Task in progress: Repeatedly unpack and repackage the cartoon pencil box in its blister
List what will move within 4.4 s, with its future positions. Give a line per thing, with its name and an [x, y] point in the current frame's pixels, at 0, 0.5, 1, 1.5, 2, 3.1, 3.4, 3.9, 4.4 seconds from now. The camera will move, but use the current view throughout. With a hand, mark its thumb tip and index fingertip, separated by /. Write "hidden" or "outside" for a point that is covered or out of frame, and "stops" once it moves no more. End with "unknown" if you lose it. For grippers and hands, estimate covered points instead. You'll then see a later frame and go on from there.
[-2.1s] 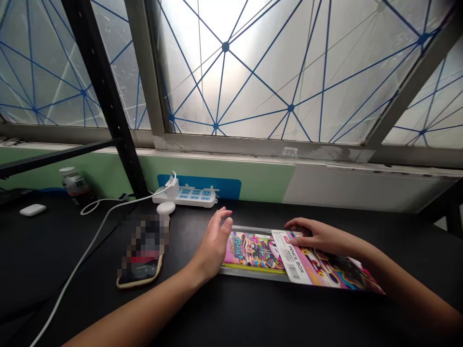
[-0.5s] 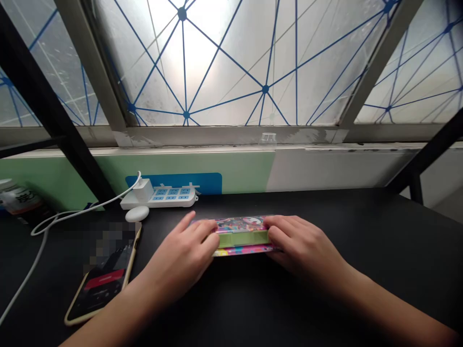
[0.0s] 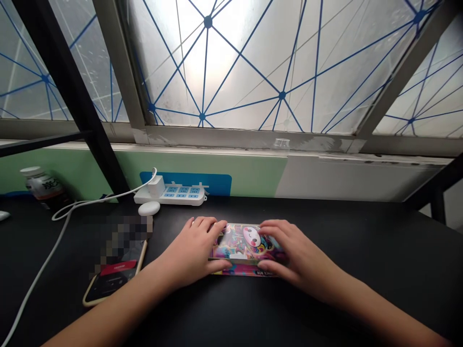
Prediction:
cartoon pencil box with green interior: [239, 243] [242, 241] [241, 250] hidden hidden [231, 232] [231, 232] [231, 232] [227, 229]
colorful printed backing card: [240, 258] [241, 226] [240, 239] [243, 247] [270, 249] [347, 270] [255, 306] [239, 294] [238, 284]
clear plastic blister tray: [240, 246] [242, 240] [242, 251] [240, 250] [238, 249] [232, 233] [234, 233] [235, 233] [230, 229]
left hand: [226, 265]/[227, 226] [239, 260]/[236, 210] [226, 263]/[225, 247] [239, 279]/[234, 237] [247, 279]/[229, 223] [224, 237]/[215, 214] [218, 234]/[215, 215] [218, 235]/[216, 215] [223, 233]/[222, 210]
right hand: [262, 262]/[259, 236] [270, 254]/[272, 214] [271, 256]/[264, 246] [252, 280]/[241, 244] [288, 274]/[273, 257] [338, 280]/[308, 256] [209, 345]/[195, 311] [225, 272]/[221, 273] [245, 233]/[248, 219]

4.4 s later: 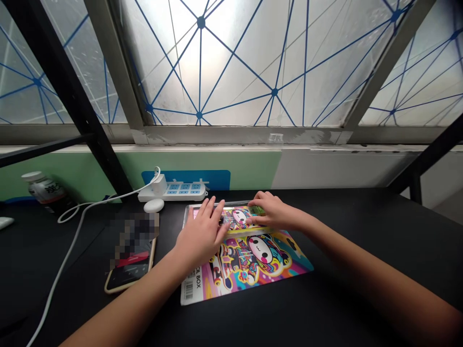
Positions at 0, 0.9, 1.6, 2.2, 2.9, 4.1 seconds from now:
cartoon pencil box with green interior: [230, 219] [242, 249] [251, 267] [257, 271] [252, 263] [248, 271]
left hand: [227, 223]/[224, 202] [207, 261]/[224, 248] [201, 295]/[202, 247] [207, 306]/[192, 244] [202, 285]/[202, 252] [187, 275]/[201, 252]
right hand: [246, 222]/[248, 210] [300, 258]/[280, 245] [293, 292]/[278, 251] [304, 251]/[294, 242] [275, 251]/[269, 240] [284, 319]/[267, 299]

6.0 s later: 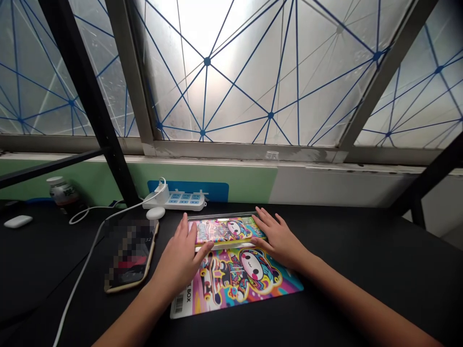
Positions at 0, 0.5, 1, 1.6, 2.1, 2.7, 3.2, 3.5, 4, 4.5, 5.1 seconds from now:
cartoon pencil box with green interior: [229, 230] [225, 229] [210, 230] [209, 236] [213, 242] [214, 242] [217, 245] [226, 251] [245, 250] hidden hidden
colorful printed backing card: [235, 280] [234, 280] [250, 295] [281, 265] [305, 257] [314, 247] [316, 254] [307, 261] [309, 257] [253, 251] [253, 244]
clear plastic blister tray: [231, 232] [228, 231] [213, 231] [211, 237] [214, 243] [215, 244] [219, 247] [228, 253] [246, 251] hidden hidden
left hand: [210, 240]/[195, 223] [231, 224]/[224, 212] [216, 226]/[209, 214] [217, 232]/[220, 223] [222, 235]/[225, 229] [221, 234]/[225, 227] [227, 235]/[230, 231] [238, 234]/[240, 232] [212, 208]/[220, 213] [198, 205]/[216, 212] [225, 229]/[222, 217]
right hand: [252, 237]/[251, 216] [228, 331]/[213, 270] [231, 287]/[234, 262] [263, 240]/[272, 243] [263, 232]/[266, 237] [271, 227]/[275, 230] [267, 230]/[273, 236] [260, 234]/[263, 236] [274, 234]/[273, 233] [212, 233]/[211, 223] [268, 238]/[273, 227]

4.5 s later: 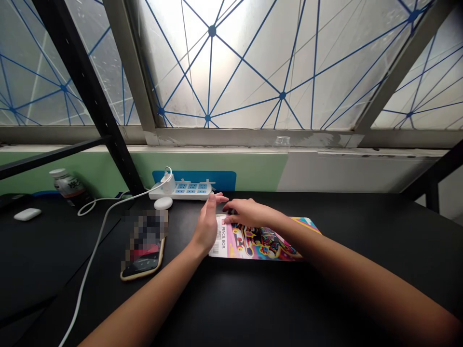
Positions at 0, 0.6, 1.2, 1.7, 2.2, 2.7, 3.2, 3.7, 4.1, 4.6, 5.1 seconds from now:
colorful printed backing card: [265, 238] [266, 231] [252, 237] [251, 237] [249, 210] [244, 222] [247, 224] [273, 226] [296, 228] [312, 223] [322, 276]
clear plastic blister tray: hidden hidden [248, 229] [249, 229] [248, 223] [246, 229] [243, 227] [239, 225] [240, 226] [236, 219] [240, 215]
left hand: [210, 194]/[228, 201] [237, 218]/[234, 206] [249, 246]/[243, 229] [243, 238]/[240, 210] [253, 239]/[253, 207] [246, 238]/[247, 225] [253, 243]/[238, 210] [253, 241]/[234, 207] [248, 234]/[234, 208] [237, 224]/[225, 206] [224, 214]/[225, 204]
right hand: [224, 221]/[222, 212] [283, 226]/[286, 214] [279, 242]/[266, 231] [274, 230]/[270, 207] [280, 238]/[280, 206] [278, 239]/[267, 224] [259, 269]/[245, 230] [275, 236]/[264, 218] [288, 242]/[272, 230] [294, 232]/[266, 211] [278, 276]/[250, 264]

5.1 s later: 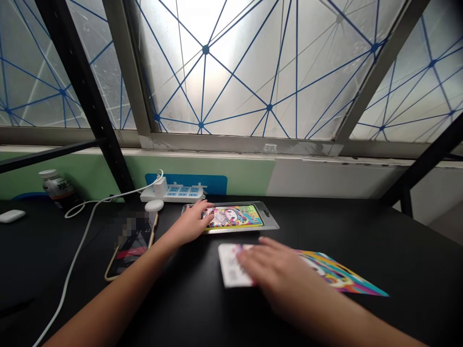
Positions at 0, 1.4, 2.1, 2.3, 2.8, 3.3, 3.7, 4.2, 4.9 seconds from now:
cartoon pencil box with green interior: [226, 217] [228, 221] [221, 219] [223, 218] [259, 240] [254, 271] [252, 274] [244, 265] [256, 273]
colorful printed backing card: [297, 270] [232, 259] stops
left hand: [212, 215]/[214, 207] [219, 222]/[224, 212] [218, 219]/[221, 204] [216, 217]/[214, 195] [206, 243]/[227, 236] [200, 283]/[199, 247] [199, 279]/[192, 238] [200, 285]/[186, 238] [195, 267]/[194, 253]
right hand: [258, 272]/[233, 261] [239, 209]/[242, 216] [240, 224]/[247, 210] [242, 225]/[248, 207] [290, 251]/[284, 241] [274, 289]/[271, 256] [278, 264]/[271, 249] [284, 224]/[284, 234] [305, 260]/[280, 255]

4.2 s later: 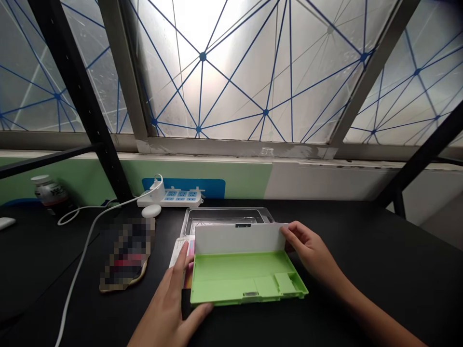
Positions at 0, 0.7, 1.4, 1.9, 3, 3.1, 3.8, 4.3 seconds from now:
cartoon pencil box with green interior: [245, 275] [249, 282] [238, 260] [236, 266] [229, 268] [234, 271] [231, 268] [239, 259]
left hand: [199, 294]/[185, 246] [194, 276]/[193, 260] [195, 280]/[191, 257] [195, 280]/[190, 263] [178, 268]/[189, 250] [187, 276]/[186, 250] [167, 273]/[174, 248] [197, 274]/[177, 234]
right hand: [282, 229]/[283, 239] [304, 266]/[280, 260] [276, 258]/[273, 233] [264, 248]/[268, 246] [248, 339]/[250, 303] outside/[267, 311] [290, 279]/[277, 270] [289, 273]/[283, 251]

